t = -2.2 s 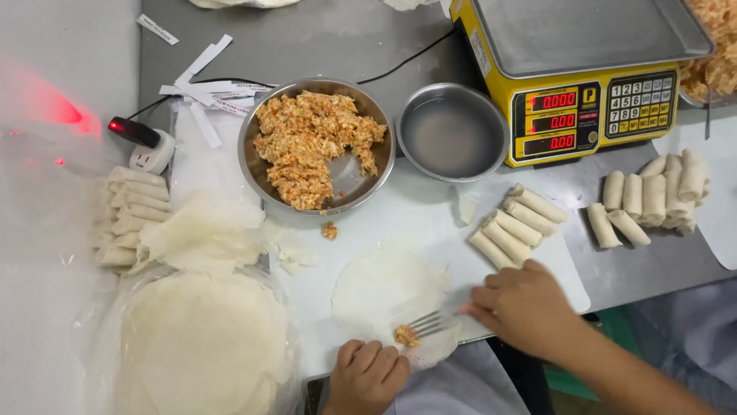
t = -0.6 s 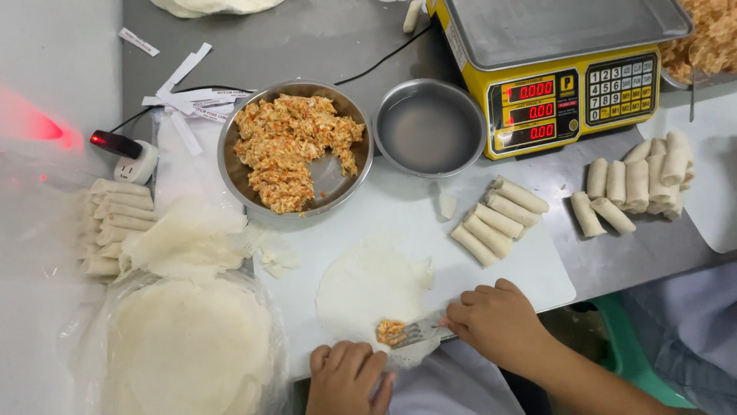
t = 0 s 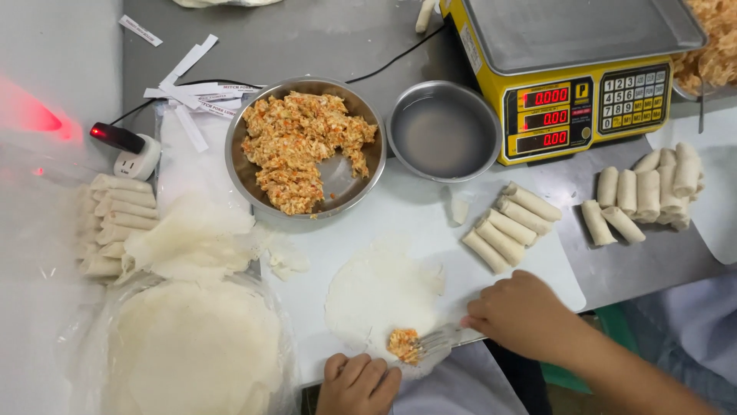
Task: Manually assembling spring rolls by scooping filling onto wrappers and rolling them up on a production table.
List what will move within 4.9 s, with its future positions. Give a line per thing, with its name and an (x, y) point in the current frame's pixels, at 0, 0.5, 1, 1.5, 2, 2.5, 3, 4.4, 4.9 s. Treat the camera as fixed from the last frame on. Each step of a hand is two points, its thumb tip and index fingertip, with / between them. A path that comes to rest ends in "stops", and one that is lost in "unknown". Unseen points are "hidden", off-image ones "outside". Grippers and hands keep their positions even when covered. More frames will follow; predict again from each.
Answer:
metal fork: (454, 333) (425, 261) (376, 149) (361, 192) (387, 221) (406, 261) (458, 312) (436, 317) (378, 201)
small clump of orange filling: hidden hidden (355, 175) (331, 223) (336, 235) (366, 278) hidden hidden hidden
left hand: (387, 366)/(389, 384) (401, 365)/(393, 375) (391, 353)/(390, 375) (393, 353)/(386, 378) (353, 287)/(337, 258) (359, 301)/(356, 273) (405, 380)/(395, 365) (390, 370)/(392, 384) (385, 367)/(389, 390)
right hand: (465, 321)/(493, 325) (441, 257)/(463, 260) (400, 137)/(407, 153) (376, 175)/(400, 191) (404, 210)/(422, 217) (423, 250)/(444, 260) (473, 301)/(497, 305) (442, 311)/(471, 318) (433, 223)/(408, 201)

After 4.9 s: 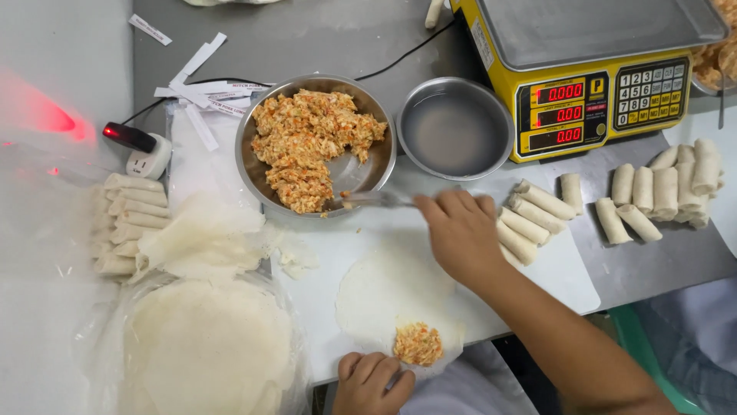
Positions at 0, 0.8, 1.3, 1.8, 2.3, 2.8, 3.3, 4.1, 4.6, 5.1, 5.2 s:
left hand: (397, 366)/(401, 389) (400, 362)/(400, 375) (402, 364)/(402, 377) (399, 344)/(397, 343) (411, 326)/(397, 298) (412, 344)/(406, 329) (412, 346)/(407, 334) (411, 351)/(401, 327) (393, 348)/(391, 336) (393, 362)/(385, 336) (384, 362)/(384, 332)
right hand: (444, 221)/(419, 199) (466, 214)/(470, 210) (433, 334)/(425, 343) (450, 332)/(430, 321) (415, 322)/(401, 300) (421, 341)/(416, 330) (426, 345)/(415, 335) (423, 343)/(423, 338) (458, 331)/(433, 315) (464, 343)/(432, 306) (465, 345)/(431, 309)

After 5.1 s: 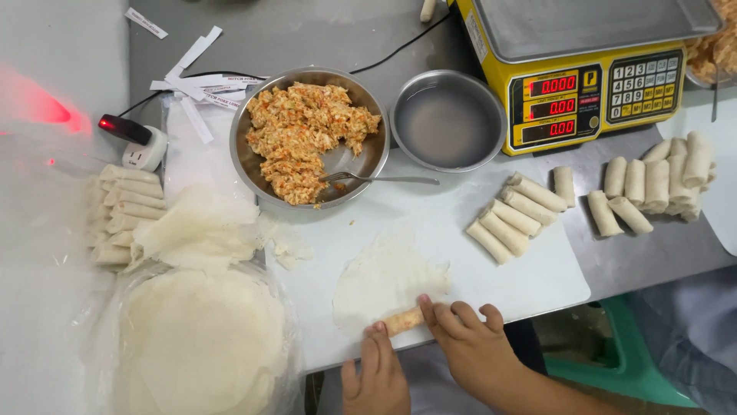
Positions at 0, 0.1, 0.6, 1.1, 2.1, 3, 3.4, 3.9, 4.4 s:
thin spring roll wrapper: (390, 294) (391, 293) (391, 291) (403, 284) (406, 289) (408, 282) (406, 303) (401, 285) (402, 280)
left hand: (387, 351)/(380, 325) (379, 351)/(378, 322) (360, 331)/(374, 328) (394, 328)/(402, 324) (384, 337)/(385, 340) (395, 341)/(403, 329) (393, 332)/(399, 331) (398, 331)/(401, 310) (405, 328)/(411, 313)
right hand: (457, 333)/(425, 297) (459, 335)/(425, 299) (419, 325)/(400, 311) (420, 327)/(404, 314) (420, 325)/(398, 313) (425, 325)/(401, 314) (383, 280)/(357, 256) (396, 264)/(382, 235) (433, 323)/(418, 318)

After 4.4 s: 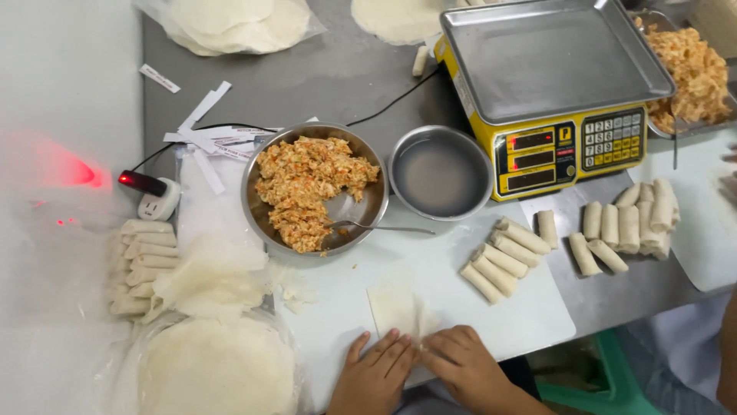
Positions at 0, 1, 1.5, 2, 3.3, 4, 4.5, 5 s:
thin spring roll wrapper: (403, 317) (395, 322) (395, 319) (395, 321) (391, 312) (389, 302) stops
left hand: (407, 364)/(413, 349) (408, 363)/(412, 352) (407, 364)/(411, 348) (405, 367)/(404, 337) (391, 351)/(394, 335) (378, 330)/(389, 319) (389, 334)/(387, 315) (380, 310)/(377, 293)
right hand: (433, 359)/(419, 354) (422, 281)/(413, 275) (407, 271)/(392, 269) (396, 298)/(382, 265) (416, 331)/(399, 327) (400, 317)/(394, 314) (407, 323)/(395, 306) (408, 303)/(393, 302)

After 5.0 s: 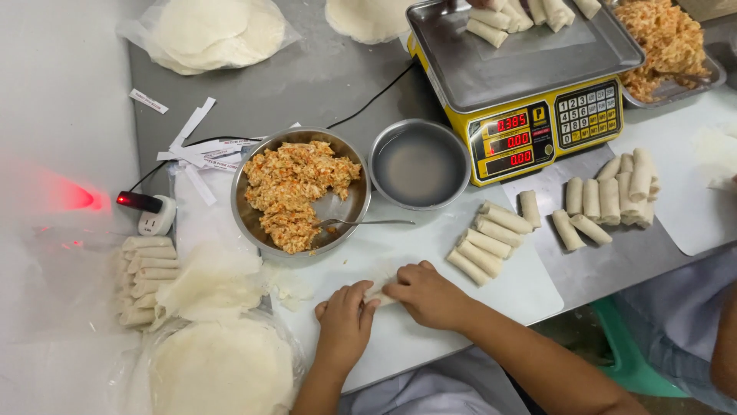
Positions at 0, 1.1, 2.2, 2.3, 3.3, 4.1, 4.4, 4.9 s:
thin spring roll wrapper: (380, 293) (370, 276) (375, 284) (379, 286) (425, 352) (470, 319) (493, 253) (482, 250)
left hand: (374, 301)/(371, 286) (372, 279)/(352, 260) (379, 326)/(373, 308) (368, 328)/(355, 306) (445, 365)/(441, 361) (435, 373)/(421, 324) (306, 358)/(271, 332) (265, 378)/(255, 366)
right hand: (401, 293)/(386, 293) (385, 268)/(377, 270) (386, 298)/(370, 271) (387, 295)/(376, 280) (440, 342)/(426, 348) (466, 334)/(456, 318) (486, 265)/(492, 243) (478, 264)/(483, 236)

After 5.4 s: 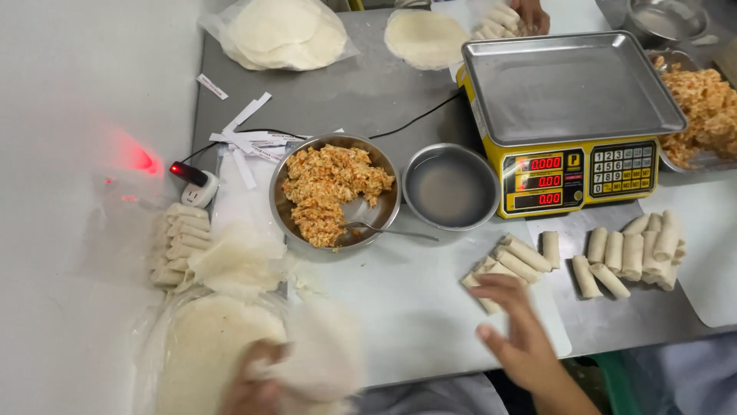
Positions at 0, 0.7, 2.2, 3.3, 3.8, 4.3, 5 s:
metal fork: (388, 232) (388, 232) (388, 232) (368, 221) (363, 202) (374, 221) (439, 345)
thin spring roll wrapper: (317, 352) (427, 325) (395, 319) (399, 312) stops
small clump of orange filling: hidden hidden hidden hidden hidden (347, 238) (400, 354)
left hand: (305, 375)/(314, 351) (361, 330)/(368, 322) (399, 370)/(409, 348) (416, 375)/(412, 345) unknown
right hand: (486, 327)/(470, 292) (481, 320)/(464, 314) (401, 271)/(396, 241) (400, 227)/(392, 222) (387, 203)/(380, 199) (389, 218)/(389, 219) (469, 355)/(458, 340)

